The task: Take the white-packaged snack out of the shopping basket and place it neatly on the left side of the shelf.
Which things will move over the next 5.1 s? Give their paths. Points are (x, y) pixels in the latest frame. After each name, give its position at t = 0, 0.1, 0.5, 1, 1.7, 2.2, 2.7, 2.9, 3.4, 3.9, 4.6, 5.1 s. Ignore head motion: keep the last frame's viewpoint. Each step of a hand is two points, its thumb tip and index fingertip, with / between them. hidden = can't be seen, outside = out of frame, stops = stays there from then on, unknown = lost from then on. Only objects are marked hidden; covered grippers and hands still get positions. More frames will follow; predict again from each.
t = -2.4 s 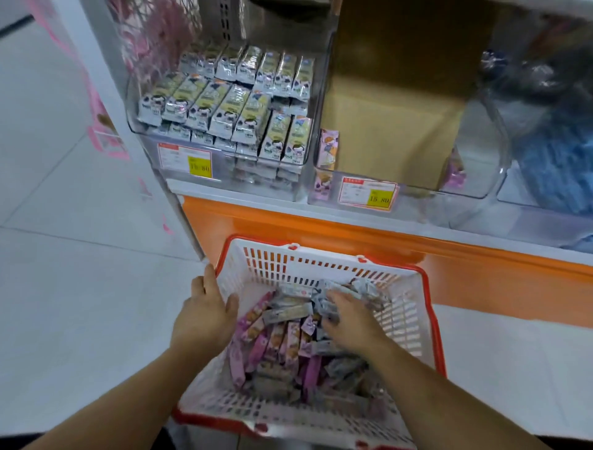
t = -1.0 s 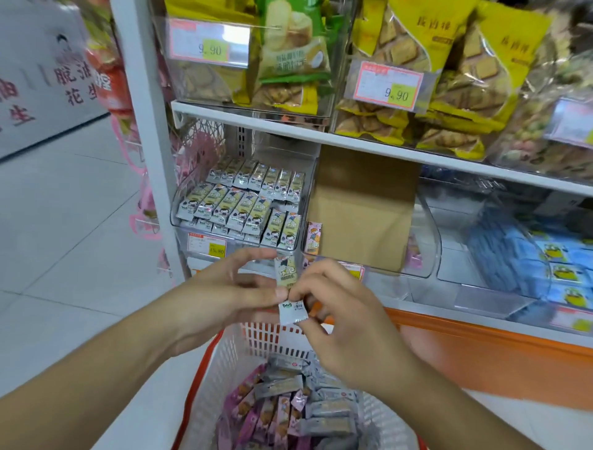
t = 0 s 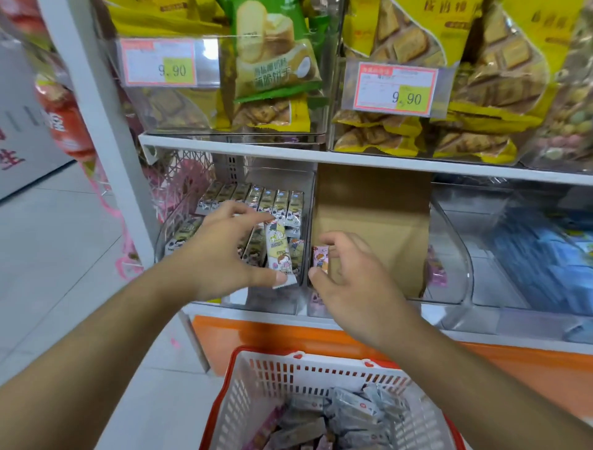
white snack packet: (298, 433) (298, 433) (298, 433) (298, 433) (298, 433) (298, 433) (289, 435) (290, 436) (285, 384) (296, 321) (296, 298) (287, 236)
left hand: (289, 280)/(275, 213) (287, 270)/(278, 212) (276, 268)/(281, 220) (276, 269)/(279, 219) (272, 276)/(274, 259) (252, 426)/(227, 375) (261, 430)/(232, 382) (263, 431)/(232, 382) (287, 408)/(296, 356) (303, 313)/(305, 323) (302, 353)/(303, 252) (290, 261)/(289, 203)
right hand: (312, 266)/(313, 243) (310, 267)/(310, 240) (301, 272)/(304, 237) (298, 276)/(303, 237) (319, 313)/(312, 296) (317, 431)/(315, 413) (304, 441)/(302, 424) (306, 449)/(295, 425) (288, 366)/(297, 357) (324, 344)/(322, 272) (296, 328)/(293, 245) (312, 294)/(314, 225)

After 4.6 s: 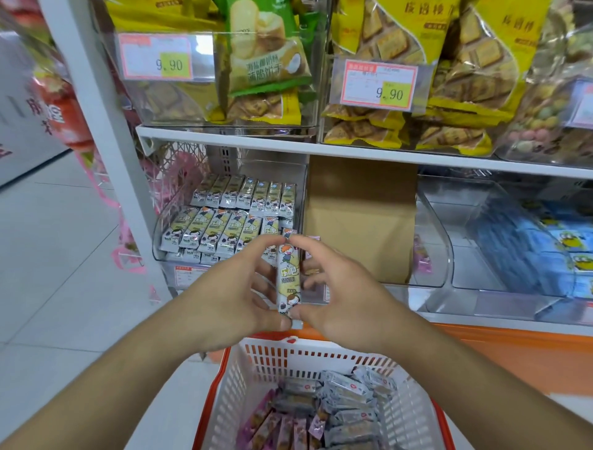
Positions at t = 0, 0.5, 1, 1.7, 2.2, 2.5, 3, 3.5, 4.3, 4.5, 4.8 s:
white snack packet: (289, 281) (281, 224) (282, 242) stops
white snack packet: hidden hidden hidden hidden hidden (338, 383) (333, 391) (285, 370) (247, 317) (231, 295) (197, 202)
left hand: (295, 329)/(296, 238) (284, 247)/(282, 193) (284, 253)/(286, 211) (288, 250)/(284, 205) (261, 369)/(258, 335) (242, 413)/(207, 369) (243, 409)/(208, 373) (262, 338)/(264, 353) (264, 326)/(248, 324) (243, 294)/(240, 293) (156, 251)/(137, 238)
right hand: (289, 308)/(286, 232) (304, 278)/(306, 213) (303, 286)/(303, 227) (310, 294)/(307, 231) (327, 381)/(320, 337) (339, 398)/(345, 375) (335, 405)/(338, 389) (291, 377)/(282, 310) (235, 358)/(250, 274) (216, 327)/(230, 252) (182, 215)/(208, 174)

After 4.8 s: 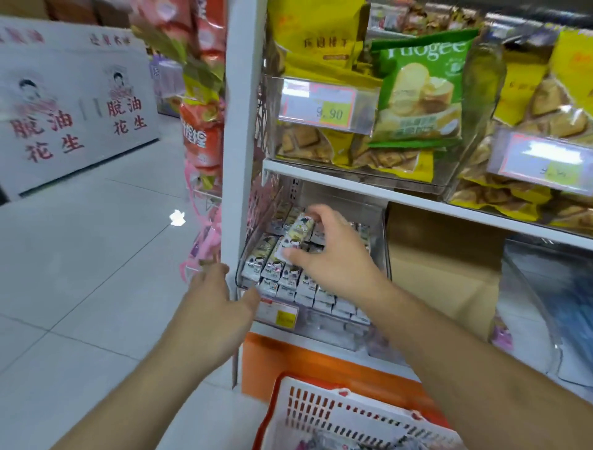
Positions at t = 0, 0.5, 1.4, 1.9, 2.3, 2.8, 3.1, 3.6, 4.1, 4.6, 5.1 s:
white snack packet: (296, 237) (282, 205) (279, 209) stops
white snack packet: hidden hidden hidden outside outside (391, 415) (393, 436) (386, 389) (356, 305) (302, 210) (294, 209)
left hand: (255, 283)/(230, 263) (263, 285)/(256, 264) (317, 383)/(303, 370) outside/(267, 401) outside/(266, 401) (345, 402)/(336, 441) (406, 409)/(401, 422) (407, 389)/(387, 375) (318, 297)/(309, 295) (267, 300)/(254, 286) (270, 304)/(246, 287)
right hand: (282, 248)/(306, 209) (266, 221)/(280, 194) (409, 365)/(399, 356) outside/(421, 446) outside (398, 430)/(404, 413) outside (415, 445)/(416, 353) (348, 343)/(365, 268) (286, 221)/(303, 195) (289, 218)/(304, 186)

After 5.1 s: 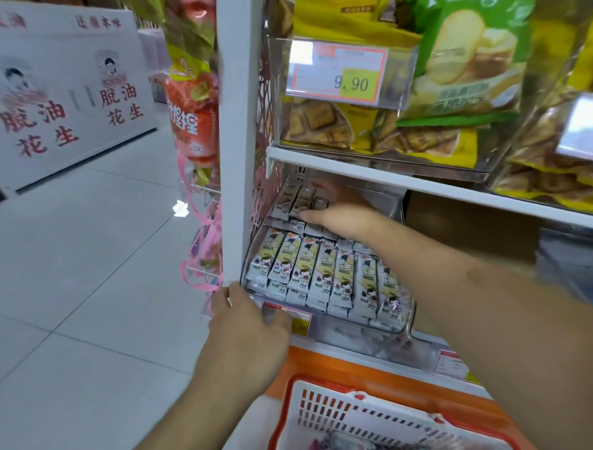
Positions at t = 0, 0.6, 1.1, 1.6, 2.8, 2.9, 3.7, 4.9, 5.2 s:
white snack packet: hidden hidden outside outside (420, 423) (416, 417) (321, 212) stops
left hand: (280, 312)/(252, 292) (328, 442)/(299, 402) outside/(296, 414) outside/(297, 418) (464, 442)/(421, 395) (455, 426)/(421, 389) (285, 296)/(253, 237) (373, 444)/(355, 397) outside/(296, 404)
right hand: (297, 212)/(313, 175) outside/(430, 444) outside/(399, 449) outside outside/(445, 366) outside/(435, 354) (313, 219)/(326, 187) outside/(436, 437) outside

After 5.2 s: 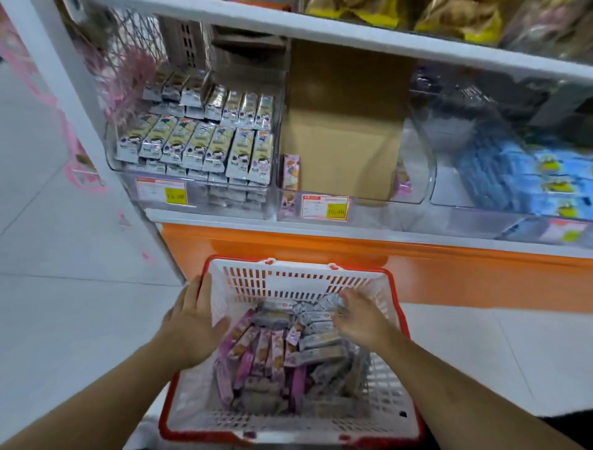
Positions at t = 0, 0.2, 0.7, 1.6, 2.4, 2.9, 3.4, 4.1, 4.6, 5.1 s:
white snack packet: hidden (332, 302) (330, 303) (259, 241) (226, 145) (222, 93) (214, 86) stops
white snack packet: hidden hidden hidden hidden hidden hidden hidden (321, 342) (319, 340) (295, 301)
left hand: (233, 315)/(204, 270) (247, 321)/(212, 279) (244, 320)/(213, 282) (261, 238)/(270, 229) (151, 147)/(147, 145) (134, 148)/(101, 127) (136, 146)/(99, 119) (220, 311)/(210, 274) (224, 329)/(208, 289) (227, 312)/(219, 284)
right hand: (330, 315)/(339, 307) (327, 313)/(339, 295) (324, 304)/(328, 291) (308, 231)/(273, 184) (201, 151)/(215, 88) (201, 92)/(213, 55) (202, 89)/(211, 44) (323, 313)/(320, 296) (334, 346)/(331, 337) (302, 292)/(304, 289)

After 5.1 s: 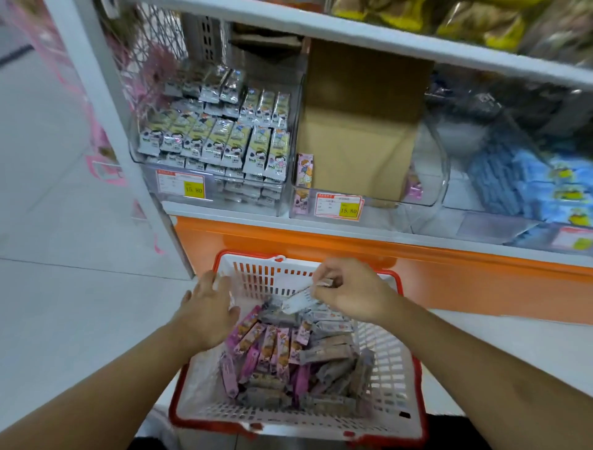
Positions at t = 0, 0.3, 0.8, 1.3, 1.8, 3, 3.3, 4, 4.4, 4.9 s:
white snack packet: (306, 297) (306, 273) (273, 204) (256, 149) (248, 88) stops
white snack packet: (326, 354) (326, 354) (326, 354) (326, 354) (326, 354) (326, 354) (326, 354) (312, 338) (324, 279) (287, 213)
left hand: (237, 305)/(230, 278) (310, 246)/(302, 259) (284, 202)/(271, 209) (212, 151)/(210, 154) (171, 141)/(115, 105) (275, 280)/(259, 252) (256, 321)/(225, 283) (256, 326)/(231, 278) (325, 310)/(317, 276) (297, 208)/(274, 238)
right hand: (313, 288)/(314, 286) (314, 238)/(326, 256) (275, 223)/(283, 167) (242, 174)/(261, 110) (233, 95)/(252, 61) (329, 291)/(328, 274) (333, 347)/(331, 327) (321, 337)/(318, 330) (324, 278)/(322, 253) (283, 255)/(288, 178)

